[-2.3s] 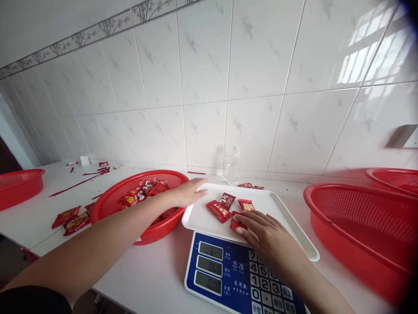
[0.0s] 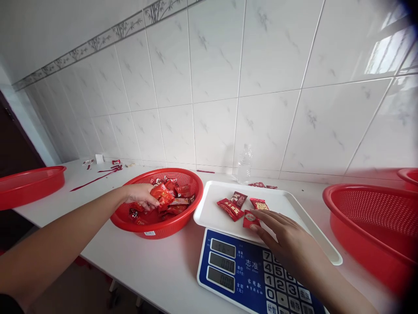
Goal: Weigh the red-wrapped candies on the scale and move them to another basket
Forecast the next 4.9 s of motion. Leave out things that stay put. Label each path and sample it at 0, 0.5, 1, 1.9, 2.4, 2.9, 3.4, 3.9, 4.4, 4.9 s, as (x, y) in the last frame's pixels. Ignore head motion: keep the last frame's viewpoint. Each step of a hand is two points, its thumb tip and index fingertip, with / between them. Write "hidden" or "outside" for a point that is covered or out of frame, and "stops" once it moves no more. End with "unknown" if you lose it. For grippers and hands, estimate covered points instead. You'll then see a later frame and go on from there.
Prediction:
orange-red candy with gold lettering: hidden hidden hidden hidden hidden (214, 181) (232, 197) hidden hidden hidden
red and black candy: hidden hidden hidden hidden hidden (214, 190) (243, 214) (247, 214) (252, 211) (253, 212)
left hand: (160, 208)/(163, 203) (172, 195)/(169, 196) (162, 204)/(164, 200) (139, 230)/(142, 227) (144, 214)/(146, 211) (221, 190)/(223, 187) (240, 203)/(237, 206) (262, 228)/(249, 194) (266, 221)/(257, 202) (263, 218)/(260, 203)
right hand: (254, 223)/(249, 213) (256, 221)/(250, 212) (256, 222)/(250, 212) (256, 223)/(250, 211) (257, 223)/(250, 212) (261, 218)/(255, 208) (266, 216)/(260, 209) (263, 223)/(254, 213) (271, 218)/(260, 211) (273, 215)/(262, 208)

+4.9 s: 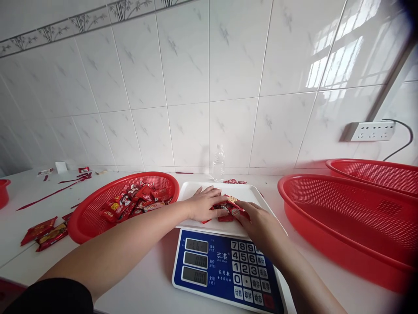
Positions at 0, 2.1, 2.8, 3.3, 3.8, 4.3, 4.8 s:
dark brown candy with white lettering: hidden hidden hidden hidden (223, 210) (252, 194) (233, 197)
red candy with white oval label: hidden hidden hidden hidden (205, 200) (188, 192) (192, 196)
right hand: (238, 209)/(230, 203) (231, 210)/(227, 200) (231, 209)/(227, 201) (230, 209)/(226, 200) (225, 213)/(222, 211) (251, 197)/(247, 194) (236, 201)/(239, 207)

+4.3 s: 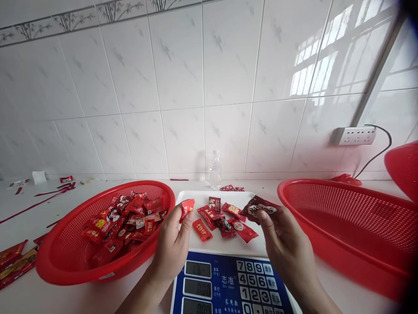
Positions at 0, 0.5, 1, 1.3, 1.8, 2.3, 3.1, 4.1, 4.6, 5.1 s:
dark brown candy with white lettering: (260, 208) (239, 212) (218, 236) (215, 238) (213, 242) (213, 242) (213, 242) hidden hidden (218, 245)
red candy with white oval label: (187, 208) (191, 212) (199, 217) (198, 218) (195, 217) (185, 216) (175, 211) (167, 206) stops
left hand: (192, 211)/(195, 215) (194, 217)/(199, 211) (202, 221)/(206, 213) (202, 221)/(206, 213) (198, 219)/(202, 215) (189, 217)/(193, 214) (180, 217)/(188, 217) (169, 209)/(180, 211) (172, 211)/(180, 224) (172, 211)/(181, 223)
right hand: (258, 211)/(252, 207) (241, 216)/(244, 221) (221, 238)/(221, 244) (216, 245)/(217, 241) (244, 237)/(238, 228) (235, 238)/(228, 224) (214, 205)/(214, 203) (194, 243)/(194, 214) (210, 238)/(203, 216) (201, 230)/(203, 207)

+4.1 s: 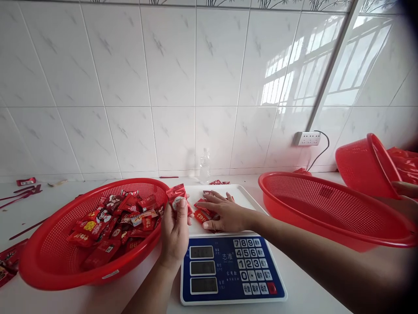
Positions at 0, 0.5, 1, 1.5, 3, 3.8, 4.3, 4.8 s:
left hand: (182, 198)/(188, 201) (185, 199)/(190, 212) (185, 200)/(191, 211) (185, 200)/(191, 212) (189, 203)/(192, 215) stops
right hand: (201, 229)/(195, 205) (213, 223)/(203, 207) (204, 217)/(202, 199) (207, 223)/(197, 207) (250, 209)/(246, 193) (275, 179)/(269, 182) (233, 216)/(226, 197) (196, 219)/(187, 217)

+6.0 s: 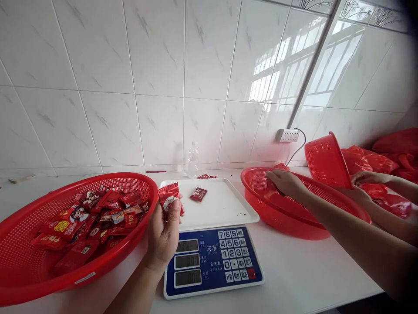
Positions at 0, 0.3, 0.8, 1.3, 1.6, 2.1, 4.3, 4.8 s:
red candy with white oval label: (169, 197) (169, 197) (168, 197) (173, 198) (180, 199) (190, 215) (212, 199) (212, 199)
left hand: (176, 199)/(181, 202) (175, 199)/(180, 206) (174, 198)/(179, 207) (181, 200)/(179, 204) (188, 203)/(185, 209) (202, 215)/(196, 199) (132, 238)/(143, 220) (114, 212)/(117, 201)
right hand: (263, 176)/(263, 172) (236, 178)/(235, 178) (194, 205)/(188, 205) (258, 169)/(252, 165) (264, 179)/(259, 173) (194, 229)/(191, 218) (225, 203)/(221, 200) (224, 202)/(220, 200)

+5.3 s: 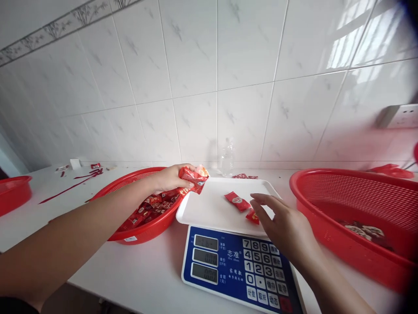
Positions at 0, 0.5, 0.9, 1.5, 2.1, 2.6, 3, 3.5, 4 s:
large red square packet: (191, 181) (224, 205) (223, 211) (221, 205) (228, 213) (234, 214) stops
white and orange candy: (199, 172) (230, 195) (229, 191) stops
small red candy with white lettering: hidden hidden hidden (208, 196) (208, 201) (209, 196) (215, 199) (218, 198) (210, 200)
left hand: (194, 187)/(197, 177) (219, 217)/(229, 200) (218, 227)/(229, 201) (212, 213)/(217, 201) (210, 211)/(220, 206) (208, 200)/(218, 196) (219, 198)/(223, 199) (222, 197)/(220, 201) (172, 186)/(169, 188)
right hand: (255, 201)/(249, 199) (253, 204)/(251, 200) (254, 214)/(248, 206) (256, 211)/(244, 202) (234, 235)/(225, 221) (256, 201)/(262, 220) (251, 204)/(252, 219) (253, 204)/(251, 216) (258, 198)/(253, 202)

